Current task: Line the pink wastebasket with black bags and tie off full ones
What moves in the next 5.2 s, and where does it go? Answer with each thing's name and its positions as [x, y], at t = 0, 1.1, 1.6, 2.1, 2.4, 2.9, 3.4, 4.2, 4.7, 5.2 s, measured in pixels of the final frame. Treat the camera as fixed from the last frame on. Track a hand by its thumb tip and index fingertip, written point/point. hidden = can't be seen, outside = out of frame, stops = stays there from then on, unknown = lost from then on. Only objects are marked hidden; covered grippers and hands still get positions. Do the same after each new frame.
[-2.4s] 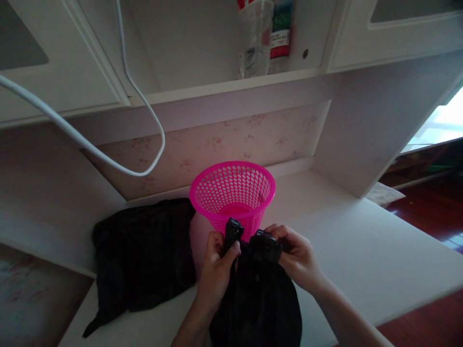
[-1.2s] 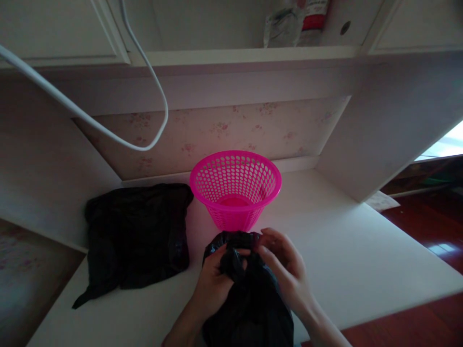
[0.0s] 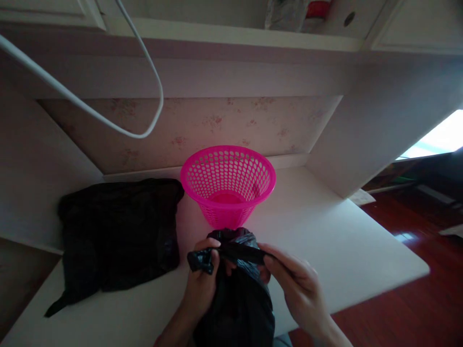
filled black trash bag: [236, 289] [241, 292] [245, 293] [236, 288] [236, 292] [240, 311] [240, 312] [275, 283] [326, 226] [308, 217]
left hand: [218, 246]/[221, 245] [227, 285]/[261, 279] [222, 278]/[251, 275] [209, 332]/[219, 324] [210, 328]/[219, 324] [251, 247]/[257, 246] [257, 257]/[270, 250] [251, 286]/[239, 239] [223, 288]/[220, 270] [218, 290]/[218, 277]
right hand: [266, 260]/[256, 253] [256, 266]/[244, 248] [253, 260]/[245, 242] [255, 217]/[253, 214] [264, 214]/[261, 212] [252, 261]/[248, 226] [232, 278]/[227, 248] [273, 262]/[267, 251] [316, 201]/[312, 200] [299, 200]/[300, 191]

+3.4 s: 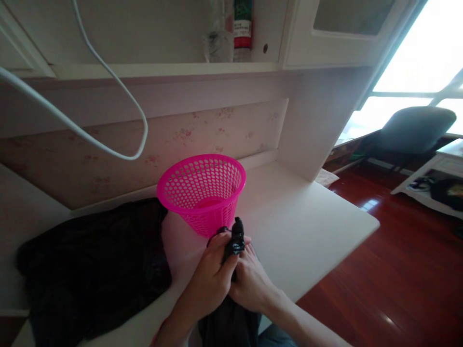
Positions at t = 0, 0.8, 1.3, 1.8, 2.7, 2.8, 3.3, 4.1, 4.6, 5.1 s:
filled black trash bag: [231, 304] [261, 268] [295, 208] [283, 204] stops
empty black trash bag: [95, 272] [95, 272] [95, 272] [95, 272] [112, 276] [124, 291] [111, 315] [102, 315] [99, 304] [195, 258]
left hand: [237, 248]/[248, 239] [237, 276]/[222, 238] [216, 290]/[213, 275] [213, 294]/[214, 283] [156, 320]/[169, 290] outside/[169, 332] [54, 293]/[51, 288] [77, 267]/[102, 266] [52, 259]/[66, 245] unknown
right hand: [223, 277]/[214, 251] [256, 251]/[251, 243] [283, 189]/[281, 188] [273, 191]/[273, 183] [222, 271]/[219, 262] [208, 268]/[209, 249] [185, 250]/[196, 234] [171, 281]/[162, 241] [209, 226]/[209, 229] [259, 173]/[259, 163]

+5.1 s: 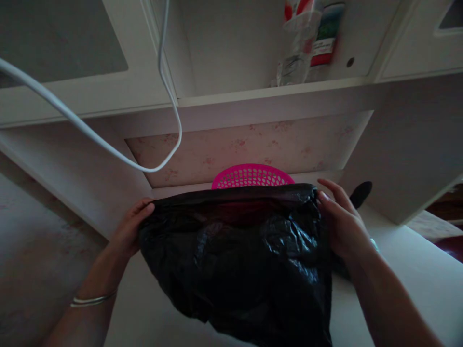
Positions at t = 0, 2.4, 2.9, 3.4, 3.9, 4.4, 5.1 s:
empty black trash bag: [242, 260] [221, 275] [228, 276] [265, 238] [269, 231] [265, 193] [247, 124]
right hand: [319, 197]/[319, 186] [332, 264]/[325, 232] [214, 306]/[214, 253] unknown

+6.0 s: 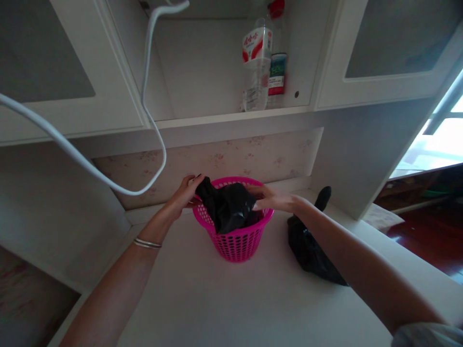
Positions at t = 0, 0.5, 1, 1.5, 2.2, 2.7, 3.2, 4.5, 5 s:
empty black trash bag: [230, 206] [229, 201] [231, 204] [223, 232] [218, 258] [217, 260] [219, 254] [227, 248] [221, 243]
left hand: [205, 177]/[198, 177] [191, 203]/[195, 183] [191, 198]/[187, 205] [181, 238]/[174, 226] [170, 307]/[179, 292] [174, 311]/[182, 321] unknown
right hand: [250, 210]/[238, 200] [265, 171]/[266, 179] [275, 186]/[272, 188] [258, 205]/[262, 195] [263, 241]/[268, 247] [283, 254]/[286, 259] [290, 208]/[290, 205] [246, 201]/[249, 207] [257, 205]/[251, 191]

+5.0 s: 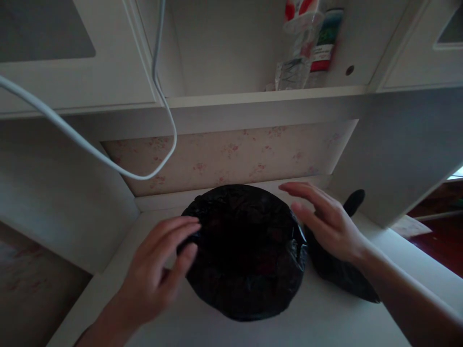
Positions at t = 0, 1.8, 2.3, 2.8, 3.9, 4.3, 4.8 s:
empty black trash bag: [243, 251] [231, 262] [208, 265] [221, 253] [218, 248] [226, 251] [229, 258]
pink wastebasket: hidden [232, 271] [210, 273] [223, 265] [221, 252] [229, 258] [233, 266]
left hand: [193, 246]/[199, 225] [190, 309]/[207, 326] outside/[233, 309] [169, 290]/[192, 299] [155, 284]/[191, 266] [253, 318]/[242, 278] [212, 316]/[196, 310]
right hand: [287, 208]/[278, 191] [297, 345]/[273, 318] [272, 308]/[235, 288] [266, 319]/[238, 293] [260, 288]/[249, 264] [244, 306]/[250, 299] [269, 309]/[267, 272]

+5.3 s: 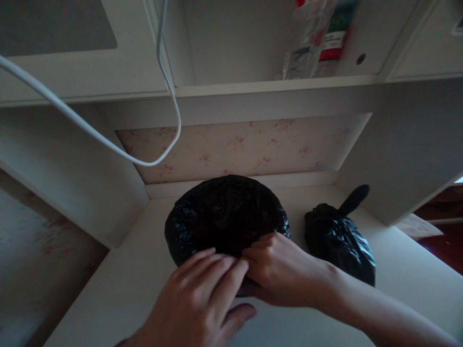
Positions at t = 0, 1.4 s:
empty black trash bag: [228, 227] [227, 239]
left hand: [249, 309]/[242, 259] [223, 290]/[227, 296]
right hand: [238, 284]/[249, 276] [254, 289]/[262, 286]

